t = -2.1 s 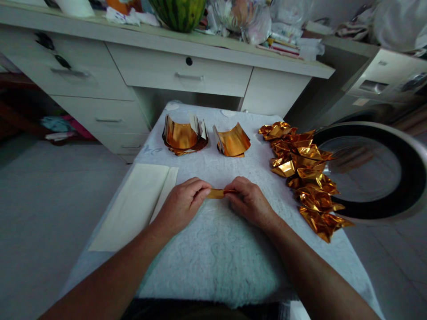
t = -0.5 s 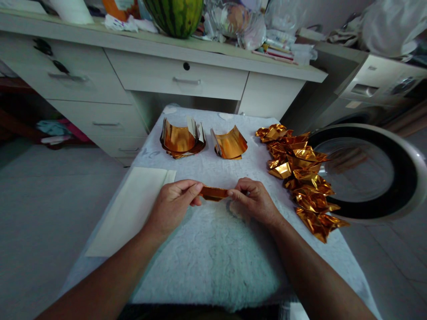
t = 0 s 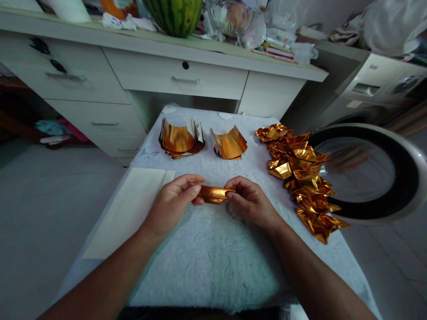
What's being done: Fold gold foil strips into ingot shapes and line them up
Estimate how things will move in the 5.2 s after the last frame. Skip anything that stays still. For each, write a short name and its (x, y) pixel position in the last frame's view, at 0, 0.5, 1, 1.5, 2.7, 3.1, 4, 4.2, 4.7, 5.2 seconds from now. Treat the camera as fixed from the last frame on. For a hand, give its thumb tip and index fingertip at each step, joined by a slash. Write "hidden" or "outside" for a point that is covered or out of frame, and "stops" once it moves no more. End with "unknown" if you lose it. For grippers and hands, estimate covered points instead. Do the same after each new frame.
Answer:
gold foil ingot: (215, 194) (215, 192) (216, 194) (218, 197) (219, 199) (218, 199) (217, 201) (217, 202) (218, 205) (220, 205)
left hand: (202, 186)/(204, 181) (201, 189)/(203, 183) (204, 191)/(205, 186) (204, 195)/(204, 194) (208, 200)/(206, 201) (208, 201)/(205, 201) (209, 204)/(205, 204) (210, 206)/(204, 205) stops
right hand: (226, 194)/(226, 192) (231, 200)/(225, 189) (232, 201)/(230, 191) (235, 199)/(233, 197) (235, 201)/(232, 201) (235, 202)/(232, 200) (233, 203)/(231, 200) stops

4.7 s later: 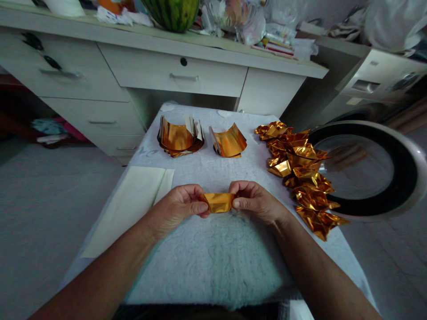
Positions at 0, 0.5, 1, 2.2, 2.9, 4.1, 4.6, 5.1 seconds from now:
gold foil ingot: (218, 203) (219, 203) (221, 205) (221, 203) (222, 193) (214, 194) stops
left hand: (211, 206)/(204, 204) (211, 207)/(205, 204) (212, 210)/(206, 206) (212, 209)/(208, 205) (212, 207)/(215, 205) (205, 190)/(208, 194) (204, 189)/(208, 190) (203, 190)/(207, 190)
right hand: (233, 204)/(234, 201) (234, 204)/(233, 200) (234, 207)/(234, 203) (233, 201)/(237, 196) (228, 188)/(230, 191) (223, 191)/(222, 193) (221, 193)/(220, 195) (222, 193)/(219, 196)

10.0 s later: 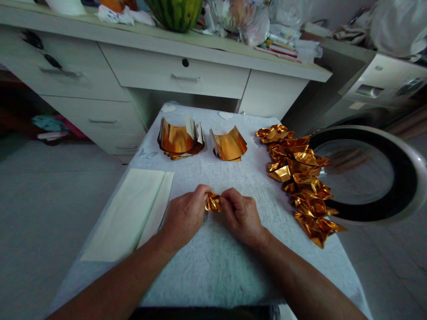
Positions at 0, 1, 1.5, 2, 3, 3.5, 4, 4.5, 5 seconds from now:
gold foil ingot: (213, 202) (214, 196) (254, 163) (318, 162) hidden hidden hidden hidden hidden
gold foil sheet: (229, 144) (229, 144) (229, 144) (229, 144) (229, 144) (229, 144) (231, 145) (243, 151) (239, 156)
left hand: (206, 196)/(209, 195) (204, 191)/(209, 190) (209, 196)/(209, 183) (208, 198)/(210, 184) (207, 199)/(211, 188) (209, 199)/(212, 193) (208, 200)/(213, 194) (209, 199)/(212, 195) (207, 195)/(208, 185)
right hand: (223, 199)/(221, 204) (227, 197)/(225, 195) (267, 177)/(265, 175) (301, 178)/(309, 172) (252, 185)/(247, 181) (242, 149)/(248, 151) (250, 153)/(244, 156) (264, 157)/(262, 160) (258, 170)/(262, 173)

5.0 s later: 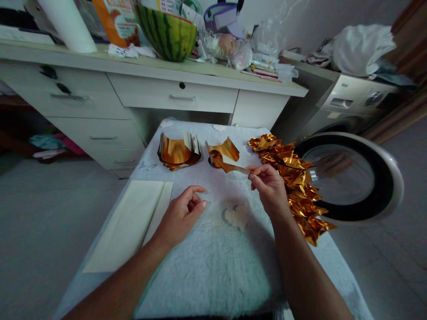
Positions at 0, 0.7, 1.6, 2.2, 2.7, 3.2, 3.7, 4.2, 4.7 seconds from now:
gold foil sheet: (231, 164) (216, 192) (210, 203) stops
left hand: (205, 202)/(205, 193) (199, 206)/(209, 196) (197, 206)/(200, 201) (195, 204)/(195, 197) (197, 207)/(200, 202) (203, 200)/(199, 193) (201, 195)/(200, 198) stops
right hand: (250, 176)/(254, 178) (237, 208)/(241, 209) (222, 197)/(221, 188) (220, 196)/(219, 186) (221, 198)/(217, 191) (220, 196)/(224, 195) (221, 197)/(227, 199) stops

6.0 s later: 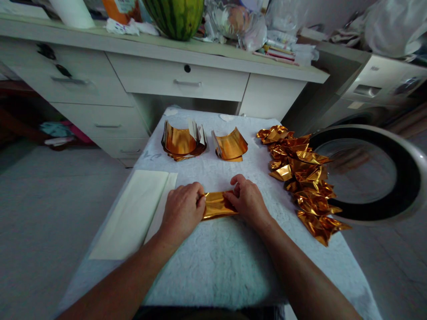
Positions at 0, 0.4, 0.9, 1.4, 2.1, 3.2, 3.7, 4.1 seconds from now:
left hand: (201, 198)/(203, 197) (200, 197)/(204, 195) (208, 203)/(212, 204) (209, 207)/(211, 206) (199, 214)/(216, 206) (199, 229)/(212, 221) (199, 231)/(207, 224) (199, 230)/(206, 224)
right hand: (228, 194)/(230, 186) (231, 193)/(232, 186) (231, 192)/(226, 196) (224, 202)/(216, 206) (219, 202)/(216, 202) (212, 211)/(215, 201) (207, 215)/(215, 201) (224, 214)/(231, 183)

